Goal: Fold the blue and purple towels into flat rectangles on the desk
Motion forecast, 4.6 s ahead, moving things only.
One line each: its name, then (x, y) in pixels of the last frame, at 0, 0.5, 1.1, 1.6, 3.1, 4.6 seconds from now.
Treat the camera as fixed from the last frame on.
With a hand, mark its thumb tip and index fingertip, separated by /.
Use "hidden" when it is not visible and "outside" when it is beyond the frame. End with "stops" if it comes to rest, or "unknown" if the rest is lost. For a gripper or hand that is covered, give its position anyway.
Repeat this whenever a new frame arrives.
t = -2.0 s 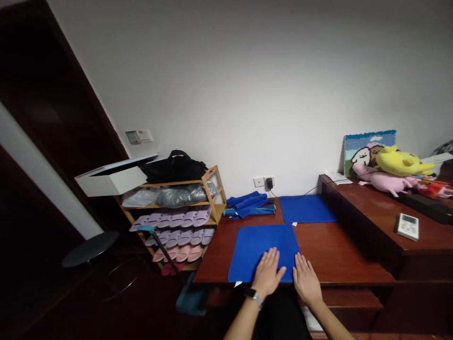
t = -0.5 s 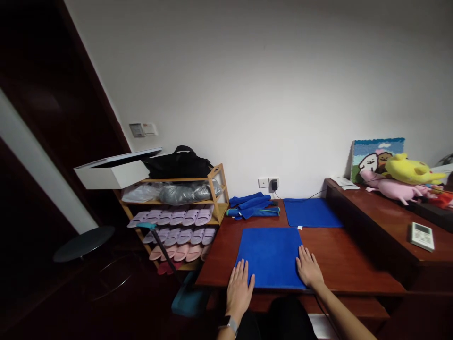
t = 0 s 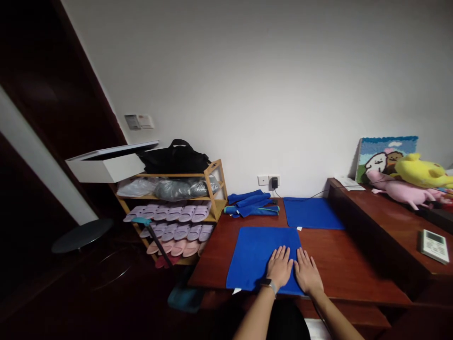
small blue square towel: (312, 212) (312, 212) (312, 212) (312, 212) (312, 212) (316, 229)
left hand: (292, 259)/(290, 248) (250, 256)/(245, 245) (250, 258)/(246, 245) (292, 245)/(289, 237) (289, 239)/(287, 230) (231, 237)/(231, 230)
right hand: (295, 262)/(298, 250) (296, 262)/(299, 251) (293, 251)/(295, 241) (293, 252)/(295, 242) (290, 240)/(292, 231) (307, 253)/(306, 241)

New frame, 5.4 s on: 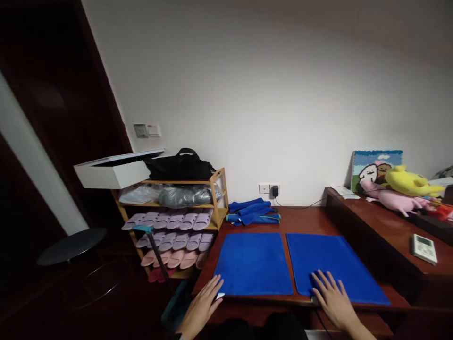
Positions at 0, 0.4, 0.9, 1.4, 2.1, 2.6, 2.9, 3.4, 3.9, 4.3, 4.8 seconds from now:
small blue square towel: (253, 262) (252, 267) (268, 302) (334, 302) (330, 257) (331, 259) (331, 260) (331, 260) (320, 241) (314, 223) (312, 219)
left hand: (219, 298)/(225, 280) (211, 296)/(218, 295) (201, 274)/(204, 267) (277, 249)/(275, 251) (301, 275)/(306, 277) (304, 286)/(309, 285) (302, 287)/(307, 286) (247, 257)/(248, 252) (240, 259)/(240, 249) stops
right hand: (313, 290)/(309, 275) (290, 302)/(275, 291) (330, 277)/(318, 266) (381, 248)/(372, 247) (383, 284)/(375, 283) (383, 289)/(378, 288) (384, 295)/(378, 291) (316, 274)/(316, 260) (308, 252)/(309, 241) (306, 230)/(306, 223) (307, 226)/(307, 220)

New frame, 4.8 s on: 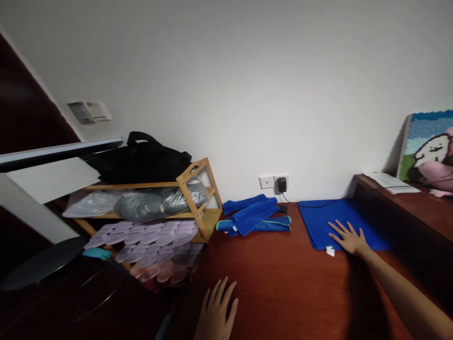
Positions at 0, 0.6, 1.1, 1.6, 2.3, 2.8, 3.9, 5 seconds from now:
large blue towel with green trim: (259, 225) (255, 231) (239, 299) outside outside hidden outside (300, 302)
left hand: (232, 301)/(236, 282) (231, 307)/(235, 287) (224, 306)/(230, 298) outside outside unknown
right hand: (331, 234)/(330, 223) (282, 235)/(280, 229) outside/(263, 335) outside outside unknown

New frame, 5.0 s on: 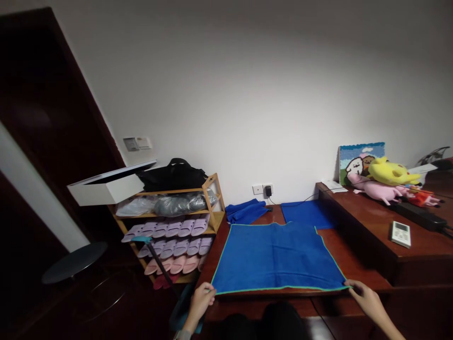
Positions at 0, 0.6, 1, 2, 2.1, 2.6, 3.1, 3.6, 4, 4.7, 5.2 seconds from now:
large blue towel with green trim: (276, 256) (278, 266) (274, 268) stops
left hand: (221, 288)/(213, 292) (210, 310)/(208, 310) (230, 265)/(231, 262) (278, 239)/(276, 232) (271, 239)/(269, 232) (237, 240)/(234, 233) (268, 239)/(267, 231) (246, 239)/(244, 233) (233, 241)/(231, 234) (241, 236)/(239, 232) (254, 252)/(252, 243)
right hand: (349, 287)/(345, 285) (351, 290)/(352, 297) (317, 246)/(315, 241) (309, 244)/(310, 235) (310, 245)/(310, 235) (311, 246)/(310, 236) (309, 242)/(309, 234) stops

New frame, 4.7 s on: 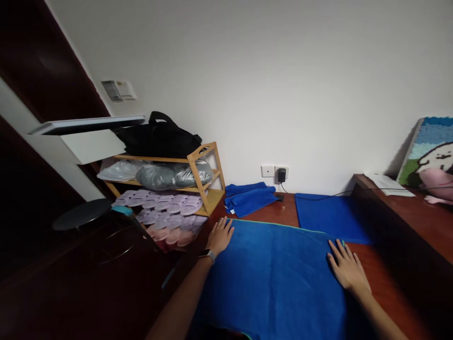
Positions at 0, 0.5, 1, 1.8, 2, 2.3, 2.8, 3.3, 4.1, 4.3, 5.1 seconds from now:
left hand: (236, 228)/(235, 220) (248, 254)/(249, 240) (220, 253)/(221, 239) (194, 281)/(196, 264) (205, 253)/(208, 244) (226, 222)/(228, 220) (226, 214)/(226, 216) (225, 212)/(227, 213) (297, 228)/(295, 218) (308, 230)/(304, 219) (266, 225)/(266, 216)
right hand: (329, 254)/(331, 241) (330, 254)/(331, 241) (336, 262)/(335, 249) (341, 289)/(338, 268) (344, 266)/(340, 256) (337, 235)/(337, 233) (335, 225)/(339, 226) (331, 226)/(328, 226) (335, 225)/(330, 220) stops

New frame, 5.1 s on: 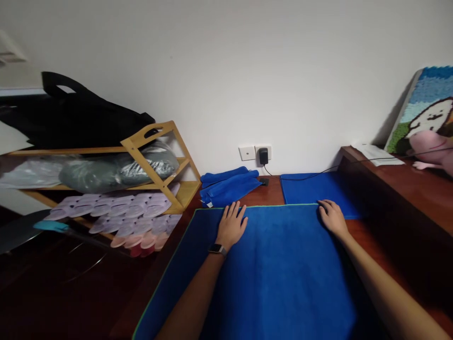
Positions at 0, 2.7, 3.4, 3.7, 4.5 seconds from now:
large blue towel with green trim: (260, 269) (228, 266) (217, 272) (180, 306) outside
right hand: (321, 206)/(317, 202) (200, 209)/(197, 210) (193, 213)/(195, 212) (198, 208)/(212, 202) (402, 330)/(353, 258)

